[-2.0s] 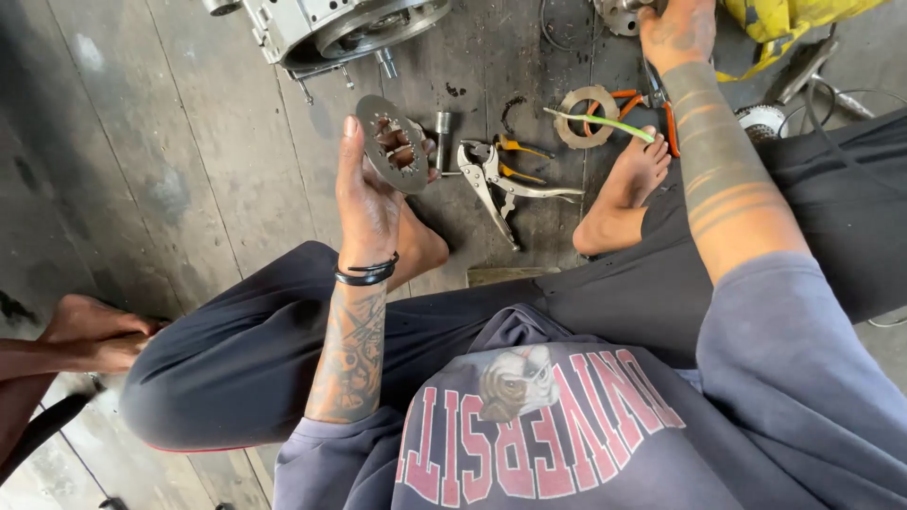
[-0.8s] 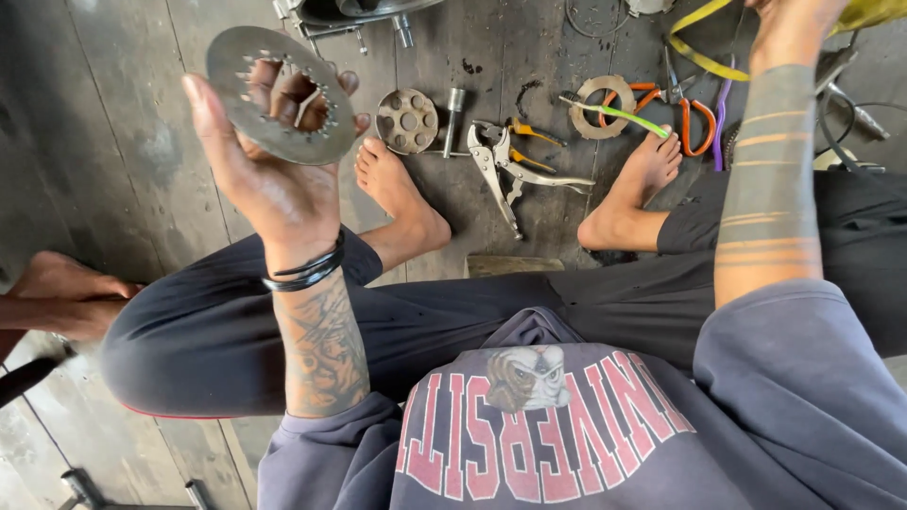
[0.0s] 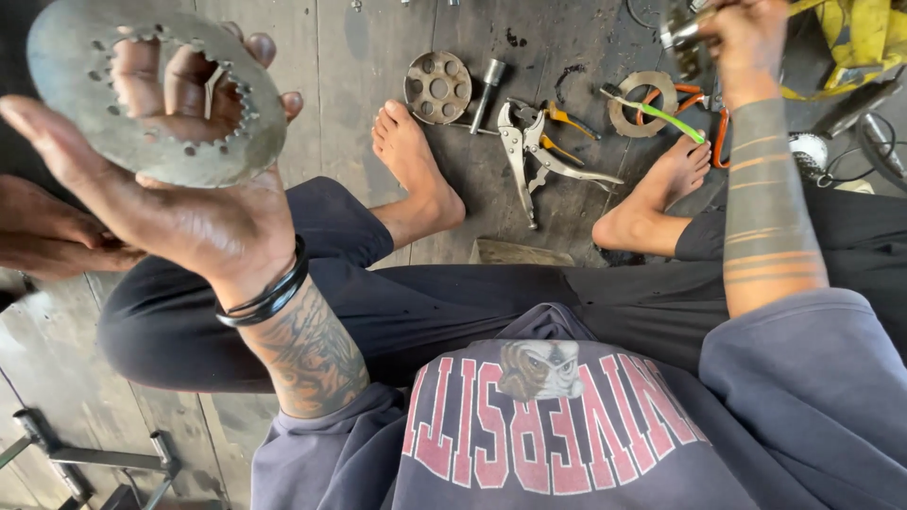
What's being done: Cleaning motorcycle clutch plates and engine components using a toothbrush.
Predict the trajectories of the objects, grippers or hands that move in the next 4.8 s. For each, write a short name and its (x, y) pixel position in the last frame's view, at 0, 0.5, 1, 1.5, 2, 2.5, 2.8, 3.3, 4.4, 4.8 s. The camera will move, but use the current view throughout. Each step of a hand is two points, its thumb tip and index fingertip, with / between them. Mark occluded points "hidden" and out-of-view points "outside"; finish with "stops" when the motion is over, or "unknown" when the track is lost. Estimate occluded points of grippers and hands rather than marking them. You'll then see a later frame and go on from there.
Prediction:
steel clutch plate with inner teeth: (159, 88) (187, 78) (233, 89) (278, 90) (286, 87) (310, 78) (316, 79) (319, 81) (330, 86) (331, 81)
round clutch drum with holes: (685, 38) (597, 69) (463, 95) (442, 94) (441, 92) (443, 94) (440, 92) (437, 89) (442, 86) (449, 84)
left hand: (47, 147)/(92, 34) (82, 135)/(62, 48) (133, 120)/(177, 33) (168, 112)/(257, 23) (184, 112)/(272, 27) (214, 91)/(304, 27) (221, 93)/(297, 26) (233, 96)/(319, 33) (249, 97)/(338, 36) (253, 96)/(338, 35)
right hand: (716, 20)/(711, 8) (610, 76)/(614, 61) (483, 108)/(481, 93) (449, 102)/(453, 86) (448, 107)/(449, 86) (449, 109)/(450, 87) (445, 104)/(443, 83) (448, 105)/(446, 84) (446, 106)/(446, 89) (456, 104)/(457, 75)

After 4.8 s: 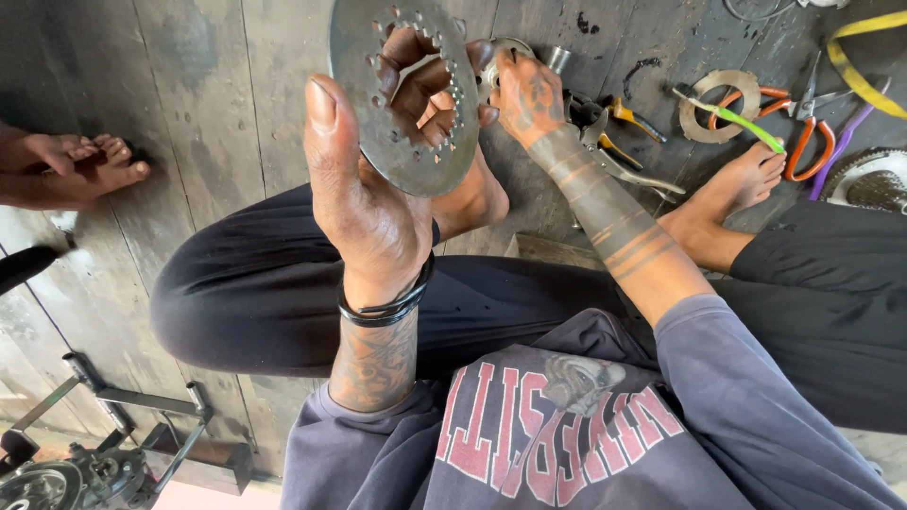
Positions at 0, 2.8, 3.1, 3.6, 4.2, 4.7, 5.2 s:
steel clutch plate with inner teeth: (404, 85) (460, 65) (483, 83) (468, 70) (382, 112) (542, 151) (595, 121)
round clutch drum with holes: (499, 68) (493, 103) stops
flanged clutch hub with gear: hidden hidden (847, 36) (808, 81) (679, 118) (765, 110) (804, 90)
left hand: (320, 101)/(413, 30) (400, 58)/(448, 9) (420, 81)/(482, 38) (380, 80)/(473, 4) (282, 126)/(373, 33) (478, 126)/(569, 78) (524, 80)/(631, 65)

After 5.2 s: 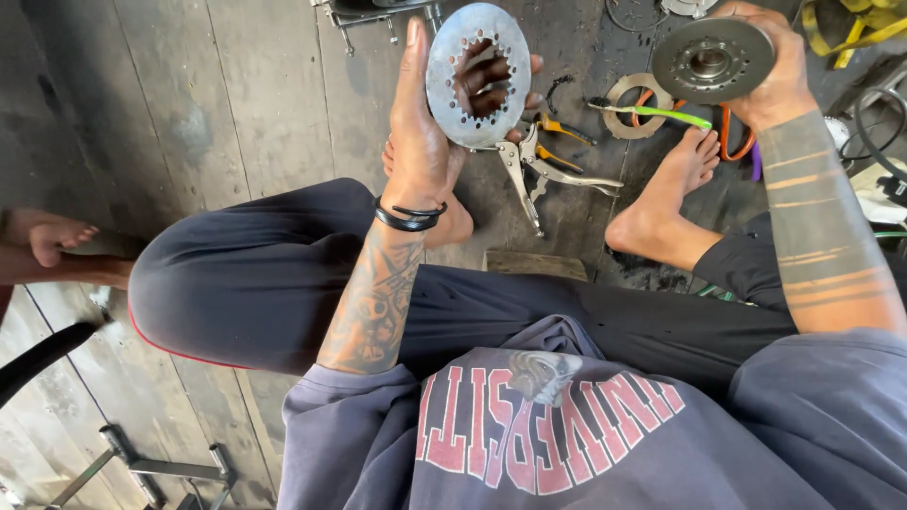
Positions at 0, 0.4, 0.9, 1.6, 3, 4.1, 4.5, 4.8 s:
steel clutch plate with inner teeth: (479, 76) (466, 72) (331, 47) (340, 54) (353, 61) (361, 64) (361, 65) (369, 61)
flanged clutch hub with gear: (711, 60) (680, 56) (544, 60) (483, 69) (384, 83) (411, 99) (412, 94) (412, 89)
left hand: (404, 43)/(503, 30) (427, 35)/(474, 6) (258, 43)/outside (266, 50)/(300, 5) (299, 56)/(328, 9) (311, 58)/(335, 7) (310, 58)/(341, 7) (314, 47)/(358, 8)
right hand: (738, 30)/(717, 32) (711, 26)/(684, 21) (609, 87)/(604, 50) (565, 107)/(547, 72) (443, 116)/(440, 114) (459, 121)/(448, 98) (445, 123)/(453, 96) (528, 110)/(562, 107)

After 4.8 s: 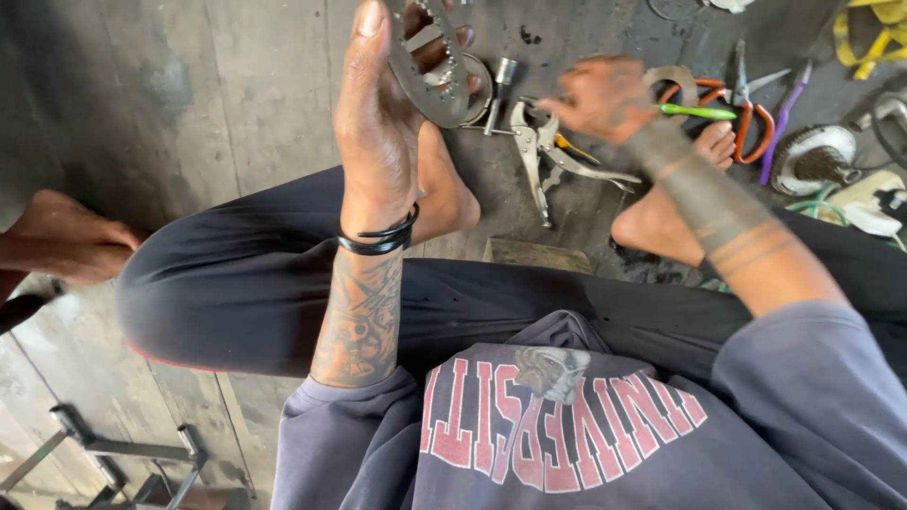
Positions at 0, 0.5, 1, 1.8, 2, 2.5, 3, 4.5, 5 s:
steel clutch plate with inner teeth: (427, 51) (462, 57) (502, 78) (543, 36) (542, 61) (505, 63) (512, 64) (554, 53) (619, 114)
green and white toothbrush: (683, 109) (697, 118) (818, 89) hidden hidden hidden hidden hidden hidden
left hand: (369, 32)/outside (386, 32)/outside (378, 45)/outside (419, 49)/outside (423, 48)/outside (391, 38)/outside (405, 30)/outside outside (523, 31)/outside
right hand: (546, 100)/(580, 99) (685, 119)/(695, 92) (783, 63)/(783, 38) (732, 156)/(742, 162) (735, 121)/(733, 131) (678, 116)/(676, 115) (669, 128)/(671, 131) (721, 169)/(728, 168) (727, 112)/(730, 134)

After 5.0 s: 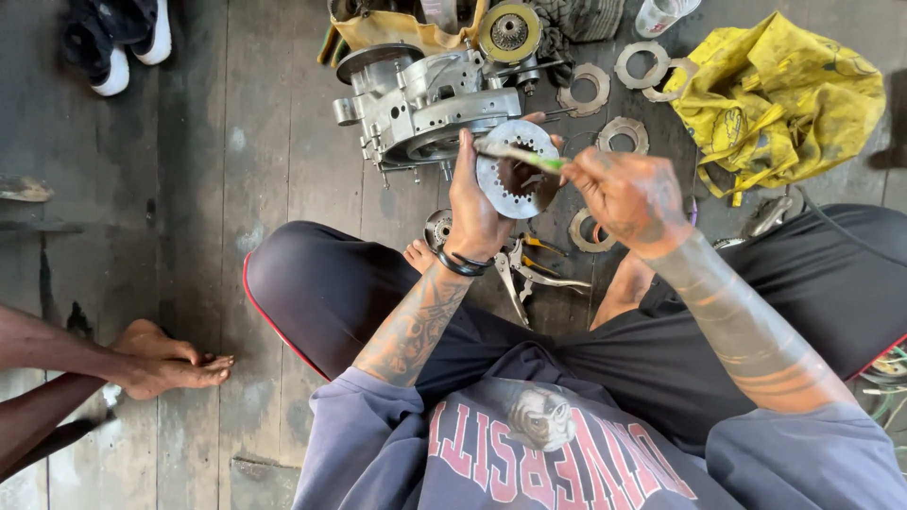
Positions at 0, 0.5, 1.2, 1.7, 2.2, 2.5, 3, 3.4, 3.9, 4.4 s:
steel clutch plate with inner teeth: (517, 169) (513, 169) (508, 158) (520, 169) (516, 165) (518, 168) (506, 165) (482, 154) (485, 153) (497, 160)
green and white toothbrush: (541, 160) (562, 137) (559, 145) (566, 138) (553, 153) (549, 174) (568, 156) (567, 155) (578, 160) (558, 187)
left hand: (457, 129)/(536, 112) (436, 131)/(531, 110) (438, 131)/(513, 102) (455, 134)/(534, 113) (462, 127)/(530, 113) (473, 134)/(534, 114) (453, 131)/(514, 108) (431, 129)/(483, 99) (436, 130)/(486, 98) (446, 131)/(505, 102)
right hand: (570, 159)/(587, 178) (583, 149)/(594, 162) (590, 145)/(613, 169) (590, 149)/(605, 167) (581, 150)/(597, 160) (569, 149)/(598, 154) (580, 146)/(614, 147) (579, 147)/(612, 151) (585, 155)/(617, 152) (573, 167)/(607, 163)

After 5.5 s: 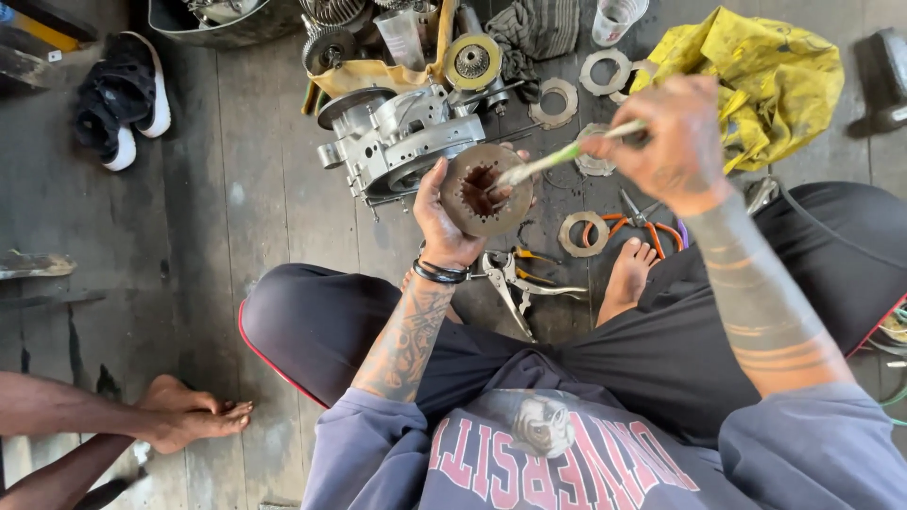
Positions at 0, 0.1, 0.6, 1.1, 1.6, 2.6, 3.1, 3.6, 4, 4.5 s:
steel clutch plate with inner teeth: (486, 191) (486, 194) (487, 194) (495, 200) (502, 201) (498, 169) (474, 178) (464, 201) (440, 231) (439, 246)
green and white toothbrush: (564, 154) (559, 165) (568, 162) (577, 133) (557, 140) (579, 154) (562, 181) (556, 183) (570, 186) (566, 187)
left hand: (440, 163)/(497, 151) (441, 163)/(503, 152) (439, 162)/(505, 152) (451, 169)/(512, 156) (464, 172)/(519, 159) (451, 162)/(476, 176) (429, 180)/(451, 181) (427, 197)/(442, 203) (425, 215)/(425, 229) (423, 245)/(420, 247)
right hand: (575, 151)/(620, 133) (569, 162)/(616, 142) (579, 152)/(625, 130) (578, 133)/(629, 117) (555, 148)/(602, 134) (590, 148)/(626, 142) (574, 166)/(610, 157) (570, 180)/(600, 171) (584, 179)/(618, 172) (579, 179)/(611, 173)

